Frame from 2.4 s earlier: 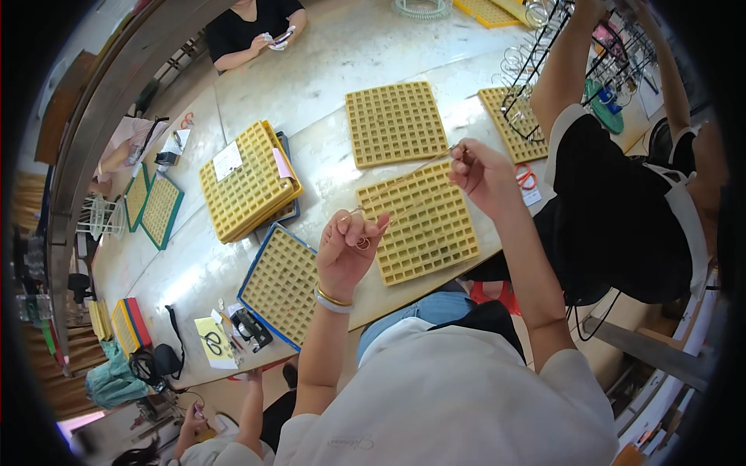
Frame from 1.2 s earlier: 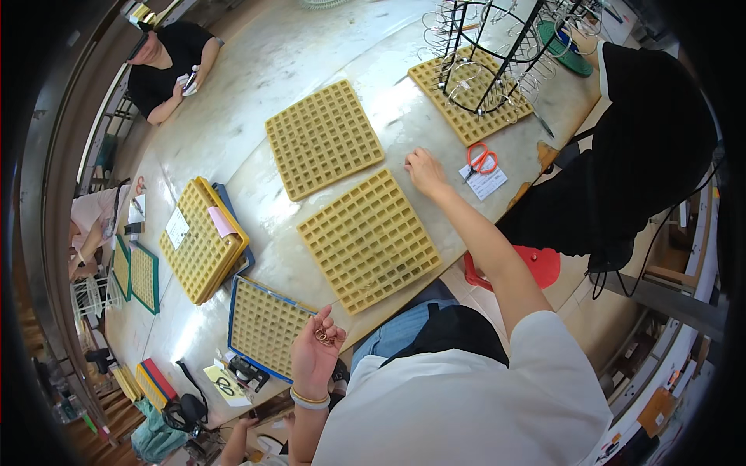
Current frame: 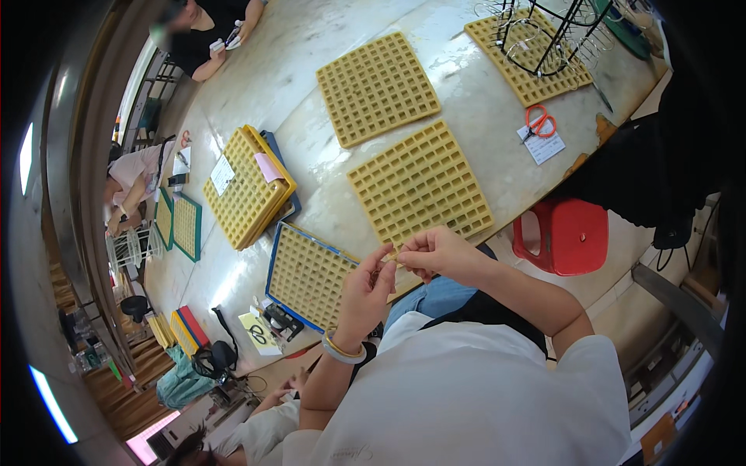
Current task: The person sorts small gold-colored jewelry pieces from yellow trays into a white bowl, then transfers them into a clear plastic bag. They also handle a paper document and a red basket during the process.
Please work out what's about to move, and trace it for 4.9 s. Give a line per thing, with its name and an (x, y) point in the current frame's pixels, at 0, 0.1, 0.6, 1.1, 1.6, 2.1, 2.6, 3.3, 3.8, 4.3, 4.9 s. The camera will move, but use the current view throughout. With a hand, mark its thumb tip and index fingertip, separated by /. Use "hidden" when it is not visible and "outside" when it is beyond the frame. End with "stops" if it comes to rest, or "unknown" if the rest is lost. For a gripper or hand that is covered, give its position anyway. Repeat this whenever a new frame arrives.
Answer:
bunch of gold rings on wire: (378, 270) (375, 272) (377, 275) (366, 282) (367, 293) (353, 302) (351, 306) (344, 298) stops
left hand: (391, 265)/(395, 251) (391, 266)/(393, 249) (391, 269)/(399, 270) (381, 276)/(393, 281) (387, 287)/(392, 284) (378, 286)/(381, 278) (375, 292)/(374, 282) (369, 285)/(371, 275) (368, 284)/(370, 273) (375, 295)/(378, 284) (364, 298)/(375, 287)
right hand: (400, 258)/(406, 265) (397, 258)/(404, 268) (400, 252)/(396, 245) (405, 266)/(391, 258) (414, 286)/(395, 281) (400, 294)/(385, 284) (393, 296)/(388, 287) (383, 289)/(383, 281) (382, 287)/(383, 275) (375, 283)/(376, 274) (404, 292)/(360, 294)

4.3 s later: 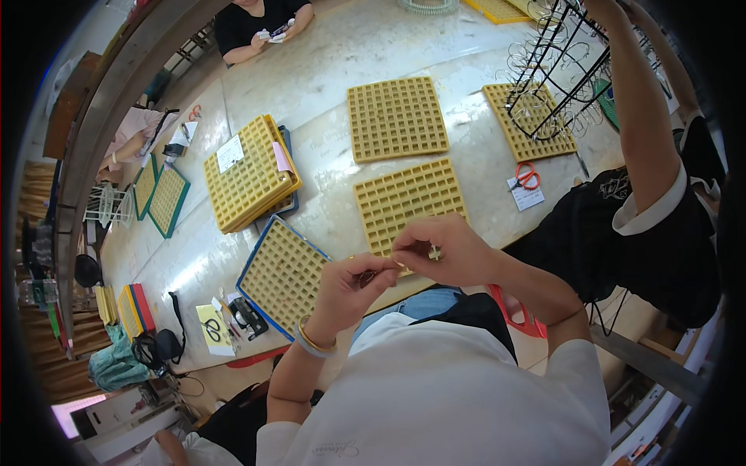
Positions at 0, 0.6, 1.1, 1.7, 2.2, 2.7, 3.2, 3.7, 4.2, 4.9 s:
bunch of gold rings on wire: (368, 276) (364, 276) (363, 279) (385, 264) (363, 276) (354, 276) (357, 283) (353, 275) (364, 275) (379, 271)
left hand: (393, 275)/(398, 266) (386, 274)/(393, 268) (387, 277)/(394, 273) (388, 264)/(386, 262) (386, 271)/(388, 263) (376, 271)/(376, 266) (376, 275)/(377, 271) (371, 267)/(372, 264) (378, 272)/(381, 268) (392, 273)/(395, 270)
right hand: (401, 260)/(401, 253) (421, 274)/(390, 265) (420, 278)/(401, 268) (400, 258)/(402, 255) (402, 273)/(400, 261) (392, 263)/(392, 252) (390, 263)/(392, 271) (383, 263)/(388, 267) (395, 279)/(397, 272) (413, 283)/(410, 274)

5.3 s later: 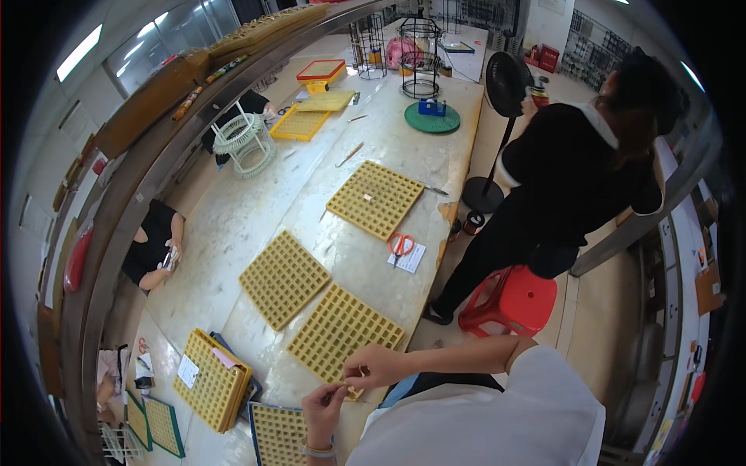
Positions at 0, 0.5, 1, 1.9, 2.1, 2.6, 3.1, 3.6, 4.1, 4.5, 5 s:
bunch of gold rings on wire: (330, 396) (331, 368) (331, 375) (345, 382) (336, 382) (312, 392) (303, 402) (313, 408) (311, 415) (315, 388) (321, 378)
thin copper wire: hidden (338, 352) (332, 345) (370, 343) (359, 283) (349, 284) hidden hidden hidden hidden hidden
left hand: (342, 388)/(344, 384) (331, 368)/(332, 350) (325, 370)/(336, 357) (335, 386)/(344, 385) (329, 389)/(339, 385) (309, 402)/(320, 396) (300, 407)/(310, 406) (317, 407)/(318, 407) (313, 409)/(312, 405) (323, 386)/(322, 385) (325, 376)/(329, 377)
right hand: (351, 383)/(353, 379) (344, 350)/(346, 356) (328, 327)/(332, 333) (371, 344)/(371, 344) (361, 283)/(360, 282) (350, 284)/(350, 281) (324, 405)/(333, 407) (316, 396)/(323, 402) (315, 401)/(316, 407) (325, 383)/(322, 382) (329, 368)/(329, 367)

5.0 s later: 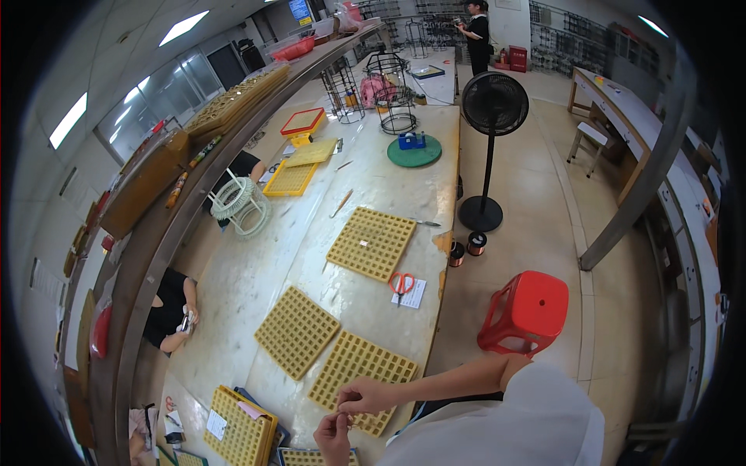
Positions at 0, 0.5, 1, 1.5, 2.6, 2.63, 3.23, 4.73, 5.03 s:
bunch of gold rings on wire: (338, 418) (343, 422) (347, 424) (347, 424) (353, 424) (353, 424) (355, 426) (358, 427) (361, 436)
left hand: (341, 416)/(346, 416) (345, 420)/(350, 420) (351, 423)/(356, 423) (350, 423)/(353, 422) (358, 422)/(361, 422) (358, 423)/(361, 423) (362, 424)/(360, 423) (365, 423)/(366, 421) (368, 425)/(367, 425)
right hand: (343, 408)/(344, 407) (358, 416)/(355, 411) (358, 419)/(363, 416) (359, 420)/(364, 416) (363, 422)/(367, 415) (363, 422)/(367, 414) (363, 419)/(368, 419) (374, 421)/(373, 415) (373, 419)/(378, 422)

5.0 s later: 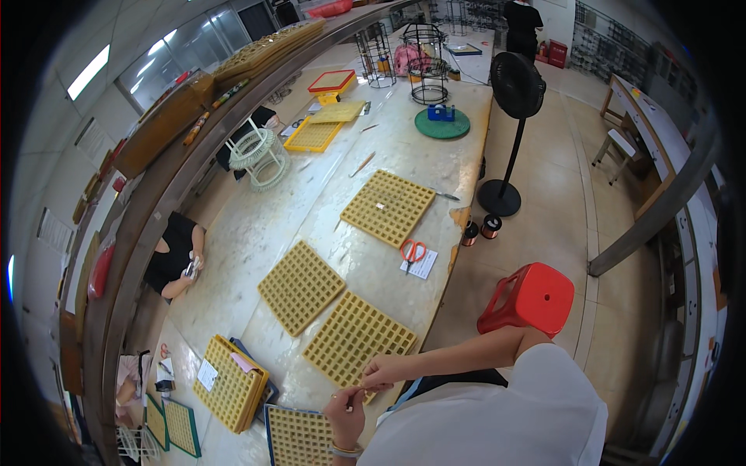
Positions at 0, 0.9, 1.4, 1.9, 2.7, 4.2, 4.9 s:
bunch of gold rings on wire: (351, 402) (365, 389) (362, 394) (349, 400) (355, 396) (308, 401) outside
left hand: (359, 391)/(358, 391) (371, 389)/(371, 386) (364, 394)/(362, 391) (353, 397)/(357, 393) (359, 393)/(359, 391) (296, 404)/(310, 401) outside
right hand: (365, 386)/(370, 390) (373, 385)/(372, 382) (372, 379)/(373, 384) (358, 387)/(356, 386) (368, 383)/(367, 382) (341, 344)/(338, 348) (353, 450)/(344, 450)

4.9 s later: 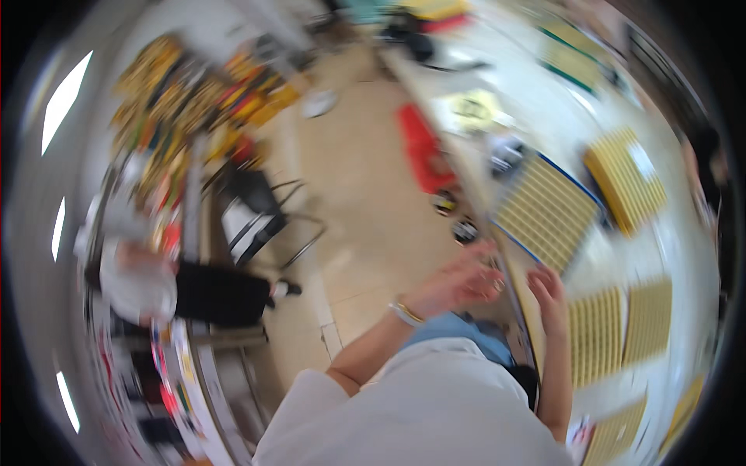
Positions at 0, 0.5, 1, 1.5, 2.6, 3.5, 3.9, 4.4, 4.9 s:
bunch of gold rings on wire: (492, 281) (290, 300) (253, 309) (217, 263) (180, 248) (154, 280) (157, 278) (163, 275) (157, 274)
black chair with white seat: (256, 216) (256, 216) (256, 216) (243, 204) (235, 189) (218, 198) (200, 208) stops
left hand: (477, 266)/(489, 247) (278, 289)/(285, 281) (244, 302)/(247, 303) (211, 263)/(214, 262) (177, 248)/(179, 248) (150, 280)/(151, 281) (154, 276)/(156, 275) stops
right hand: (535, 281)/(537, 267) (450, 269)/(452, 266) (379, 205)/(381, 207) (235, 157)/(245, 150) (240, 143)/(246, 140) (214, 169)/(211, 162) (187, 227)/(185, 224) (172, 250)/(173, 250) (181, 282)/(177, 289)

